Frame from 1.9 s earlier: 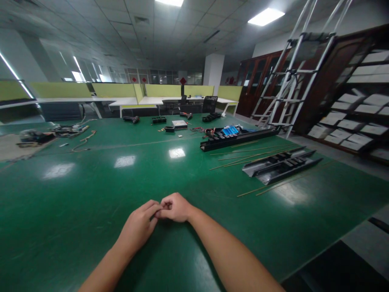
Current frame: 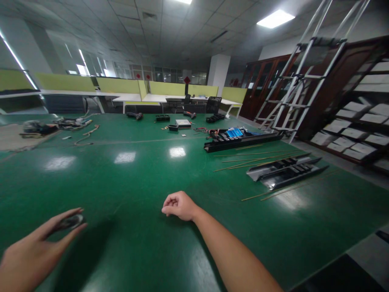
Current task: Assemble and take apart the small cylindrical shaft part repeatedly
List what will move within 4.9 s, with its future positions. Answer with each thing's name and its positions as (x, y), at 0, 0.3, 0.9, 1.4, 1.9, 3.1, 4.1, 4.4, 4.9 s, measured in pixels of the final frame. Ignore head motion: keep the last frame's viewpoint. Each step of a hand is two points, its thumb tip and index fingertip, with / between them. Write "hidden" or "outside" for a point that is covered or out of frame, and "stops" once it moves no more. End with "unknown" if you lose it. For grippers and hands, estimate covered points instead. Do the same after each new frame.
small black and silver cylindrical motor with shaft: hidden (146, 194) (154, 204) (156, 205) (157, 206) (158, 206) (157, 205) (156, 204) (154, 203)
right hand: (161, 212)/(164, 211) (161, 213)/(164, 209) (163, 213)/(162, 203) (162, 211)/(161, 201) (164, 208)/(163, 202) (164, 210)/(164, 205) (164, 209)/(166, 204) (164, 208)/(167, 204) (166, 205)/(169, 202)

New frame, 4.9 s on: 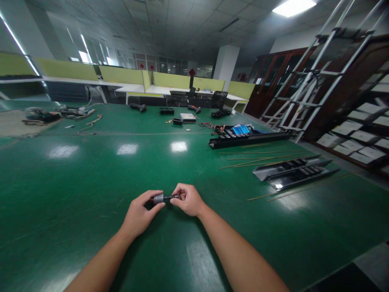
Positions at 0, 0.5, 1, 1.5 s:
small black and silver cylindrical motor with shaft: (159, 199) (158, 198) (157, 197) (144, 188)
left hand: (163, 203)/(163, 193) (162, 202)/(162, 192) (161, 201)/(160, 191) (150, 189)/(146, 183)

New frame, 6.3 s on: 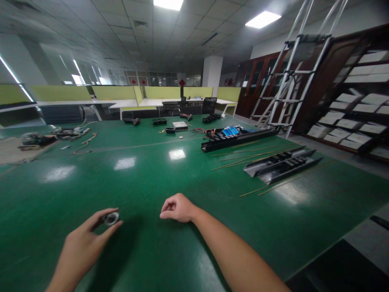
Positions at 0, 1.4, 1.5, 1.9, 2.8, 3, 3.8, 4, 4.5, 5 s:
small black and silver cylindrical motor with shaft: (111, 218) (154, 203) (154, 202) (156, 204) (159, 205) (158, 205) (157, 203) (157, 203) (156, 202) (154, 200)
left hand: (130, 218)/(125, 206) (159, 205)/(160, 195) (159, 204)/(159, 193) (160, 206)/(158, 199) (162, 208)/(161, 200) (161, 208)/(161, 200) (160, 207)/(159, 199) (160, 207)/(159, 199) (160, 205)/(158, 198) (158, 204)/(155, 195)
right hand: (160, 218)/(162, 214) (166, 210)/(164, 205) (166, 209)/(163, 202) (165, 210)/(163, 198) (164, 207)/(164, 204) (165, 207)/(164, 203) (165, 206)/(165, 202) (164, 205)/(166, 202) (165, 203)/(166, 201) (166, 202)/(166, 199)

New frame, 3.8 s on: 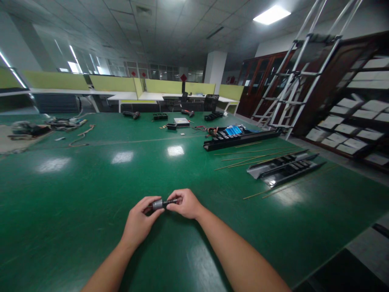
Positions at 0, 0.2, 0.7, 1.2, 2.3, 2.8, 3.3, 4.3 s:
small black and silver cylindrical motor with shaft: (159, 204) (159, 205) (158, 203) (156, 201) (155, 200) (154, 199) (154, 199) (151, 198)
left hand: (163, 209)/(162, 200) (162, 209)/(161, 200) (162, 207)/(160, 198) (160, 205)/(156, 195) (159, 204)/(155, 195) (159, 204)/(154, 194) (158, 204)/(154, 194) (156, 201)/(149, 196)
right hand: (167, 208)/(167, 204) (167, 206)/(168, 203) (167, 205)/(168, 202) (168, 203)/(168, 200) (170, 201)/(170, 199) (170, 201)/(171, 198) (171, 200)/(172, 198) (176, 191)/(176, 199)

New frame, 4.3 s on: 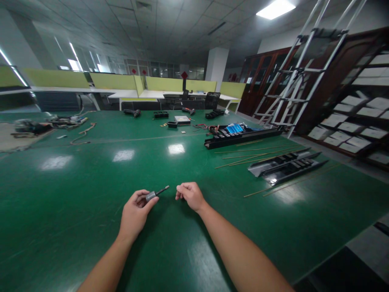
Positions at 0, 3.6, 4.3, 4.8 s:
small black and silver cylindrical motor with shaft: (152, 195) hidden hidden (107, 210)
right hand: (176, 188)/(176, 197) (166, 209)/(168, 210) stops

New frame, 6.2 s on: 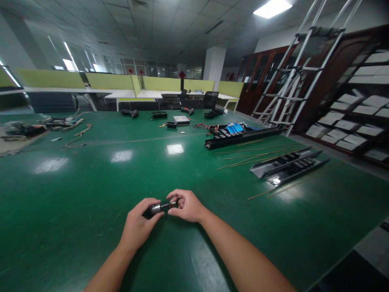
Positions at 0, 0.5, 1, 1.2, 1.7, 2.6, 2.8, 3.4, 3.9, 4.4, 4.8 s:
right hand: (169, 214)/(167, 200) (168, 214)/(166, 203) (168, 216)/(166, 207) (168, 215)/(167, 209) (168, 214)/(167, 210) (169, 213)/(168, 211) stops

